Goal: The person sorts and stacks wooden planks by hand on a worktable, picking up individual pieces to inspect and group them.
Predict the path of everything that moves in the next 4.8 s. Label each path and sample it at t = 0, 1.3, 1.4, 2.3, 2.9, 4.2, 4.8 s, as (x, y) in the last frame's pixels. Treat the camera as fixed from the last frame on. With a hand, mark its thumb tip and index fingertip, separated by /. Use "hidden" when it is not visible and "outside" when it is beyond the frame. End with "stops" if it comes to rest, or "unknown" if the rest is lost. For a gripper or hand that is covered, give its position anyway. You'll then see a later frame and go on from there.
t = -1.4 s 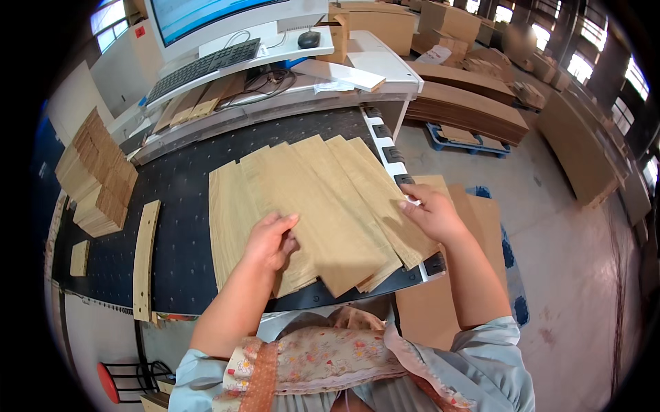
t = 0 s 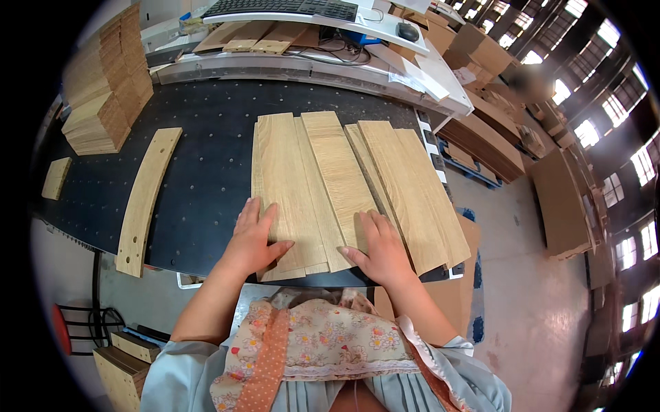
plain wooden plank: (336, 185) (408, 198) (416, 199) (405, 178) (385, 150) (443, 178) (431, 176)
plain wooden plank: (280, 191) (301, 187) stops
left hand: (287, 246)/(271, 205) (281, 244)/(270, 207) (278, 242)/(269, 207) (358, 226)/(356, 188) (380, 189)/(383, 170) (289, 174)/(288, 154) (267, 229)/(257, 202)
right hand: (347, 251)/(365, 213) (439, 246)/(431, 232) (444, 245)/(448, 229) (411, 291)/(442, 260) (410, 288)/(451, 262) (451, 247)/(467, 218) (438, 232)/(450, 214)

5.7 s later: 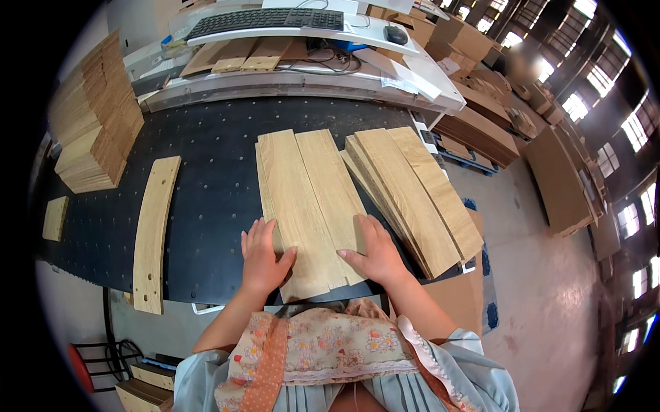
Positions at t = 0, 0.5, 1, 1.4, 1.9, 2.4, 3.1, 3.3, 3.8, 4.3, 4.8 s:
small bundle of wooden planks: (335, 204) (324, 216) (325, 218) (335, 211) (326, 207) (341, 205) (439, 186) (429, 187) (445, 186) stops
plain wooden plank: (291, 211) (272, 219) (271, 227) (240, 225) (240, 230) (245, 235) (264, 229) (265, 231) (327, 202) (281, 203) (313, 171)
left hand: (291, 251)/(272, 221) (270, 250)/(261, 221) (272, 253)/(266, 229) (241, 250)/(238, 223) (240, 258)/(236, 228) (235, 256)/(233, 230) (230, 255)/(228, 229) (228, 258)/(227, 231) (311, 257)/(282, 220) (302, 266)/(286, 207) (262, 249)/(268, 197)
right hand: (344, 254)/(362, 216) (345, 250)/(348, 229) (349, 249)/(348, 228) (357, 244)/(358, 215) (355, 250)/(359, 208) (376, 232)/(379, 204) (467, 208)/(459, 196) (467, 208)/(466, 193) (307, 286)/(325, 212) (325, 281)/(329, 214) (366, 268)/(340, 212)

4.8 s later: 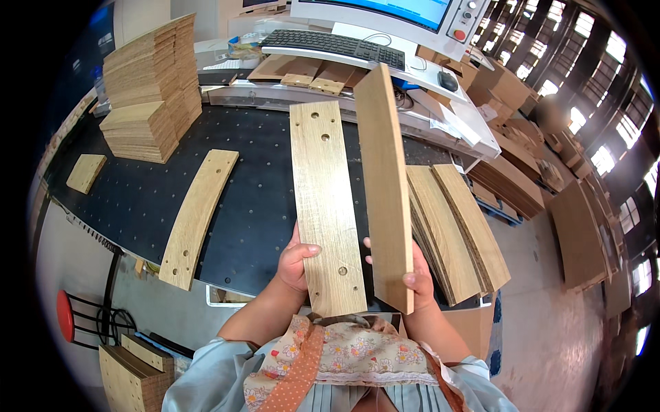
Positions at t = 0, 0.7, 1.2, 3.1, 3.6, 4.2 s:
plain wooden plank: (387, 185) (368, 188) (352, 192) (431, 227) (440, 234) (439, 233)
wooden plank with drilled holes: (326, 206) (315, 197) (306, 200) (328, 235) stops
left hand: (316, 248)/(327, 205) (297, 224)/(306, 198) (290, 226)/(305, 208) (325, 246)/(330, 230) (325, 248)/(331, 234) (320, 248)/(329, 237)
right hand: (407, 278)/(388, 229) (371, 282)/(386, 228) (361, 280)/(370, 239) (447, 275)/(453, 256) (479, 262)/(479, 252) (453, 303)/(466, 290)

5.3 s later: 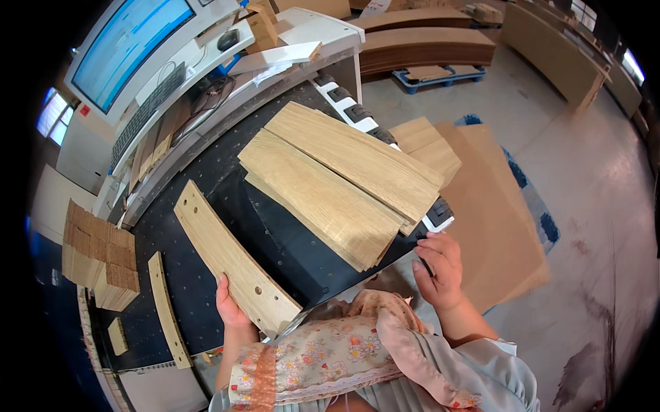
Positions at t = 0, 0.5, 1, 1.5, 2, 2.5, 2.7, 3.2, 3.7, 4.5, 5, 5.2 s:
wooden plank with drilled holes: (229, 260) (291, 219) (287, 216) (321, 203) (308, 200) (318, 186) stops
wooden plank with drilled holes: (165, 311) (165, 311) (165, 311) (165, 311) (165, 311) (165, 311) (160, 293) (170, 305) (168, 299) (244, 219) (270, 228) (275, 222)
wooden plank with drilled holes: hidden hidden hidden hidden hidden hidden hidden hidden (174, 295) (262, 196) (295, 181) (318, 175)
left hand: (222, 274)/(237, 258) (264, 219)/(282, 209) (266, 216)/(273, 207) (249, 211)/(255, 202) (303, 167)/(286, 153) (208, 225)/(195, 209) (174, 295)/(155, 289) (193, 334)/(168, 324) (182, 328)/(168, 317) (251, 266)/(250, 229) (266, 232)/(261, 215) (256, 225)/(254, 212)
right hand: (415, 263)/(418, 250) (434, 250)/(437, 238) (450, 248)/(454, 236) (473, 223)/(477, 214) (483, 244)/(487, 234) (477, 238)/(479, 226) (407, 261)/(410, 217) (377, 253)/(359, 215) (327, 289)/(309, 264) (302, 307)/(279, 235) (360, 253)/(337, 210) (387, 222)/(366, 187)

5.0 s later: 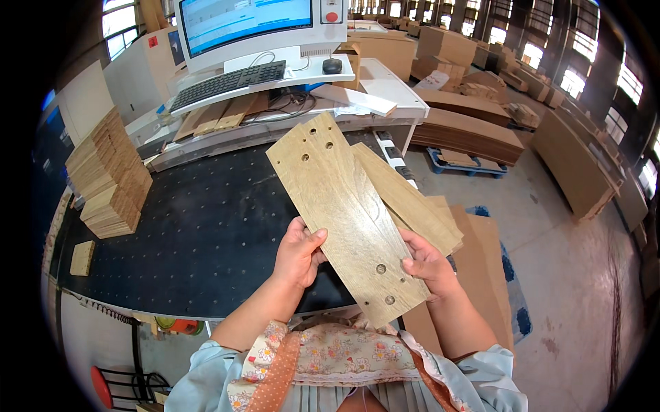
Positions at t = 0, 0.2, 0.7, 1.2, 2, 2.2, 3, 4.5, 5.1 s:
wooden plank with drilled holes: (332, 227) (331, 226) (339, 229) (327, 219) (311, 225) (283, 233) (332, 212) (353, 222) (330, 219)
wooden plank with drilled holes: (366, 201) (383, 203) (422, 197) (381, 201) (314, 214) (283, 221) (334, 204) (400, 201) (382, 213)
pile of wooden planks: (407, 211) (407, 211) (407, 211) (407, 211) (407, 211) (407, 211) (407, 211) (385, 211) (369, 215)
left hand: (324, 230)/(319, 217) (313, 222)/(311, 212) (315, 218)/(314, 213) (319, 200)/(329, 193) (295, 223)/(330, 201) (286, 226)/(319, 215) (308, 249)/(311, 246) (335, 211)/(332, 202) (311, 200)/(323, 197)
right hand: (401, 265)/(386, 233) (421, 252)/(410, 225) (457, 228)/(445, 208) (406, 245)/(410, 204) (392, 247)/(358, 196) (366, 279)/(336, 226) (375, 259)/(384, 213) (418, 204)/(400, 196) (387, 193)/(390, 188)

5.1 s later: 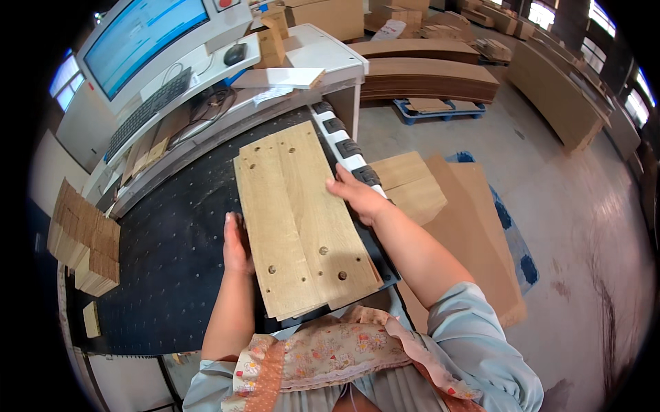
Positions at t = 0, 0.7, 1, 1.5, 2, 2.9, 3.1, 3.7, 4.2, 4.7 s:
wooden plank with drilled holes: (322, 211) (312, 212) (315, 210) (326, 219) (321, 222) (276, 216) (276, 216) hidden hidden hidden
pile of wooden planks: (301, 221) (296, 226) (298, 226) (305, 233) (301, 237) (262, 237) (262, 237) hidden hidden hidden
left hand: (242, 216)/(259, 205) (242, 210)/(250, 195) (246, 199)/(245, 179) (262, 265)/(278, 252) (242, 259)/(260, 240) (191, 362)/(183, 321) (148, 359)/(148, 335) (147, 389)/(147, 378) (132, 391)/(132, 388) (99, 369)/(99, 367)
right hand: (322, 185)/(335, 171) (309, 163)/(323, 152) (300, 166)/(305, 151) (351, 219)/(329, 208) (394, 241)/(378, 220) (223, 353)/(209, 334) (177, 332)/(161, 313) (131, 348)/(120, 339) (120, 346)/(113, 339) (95, 285)/(94, 274)

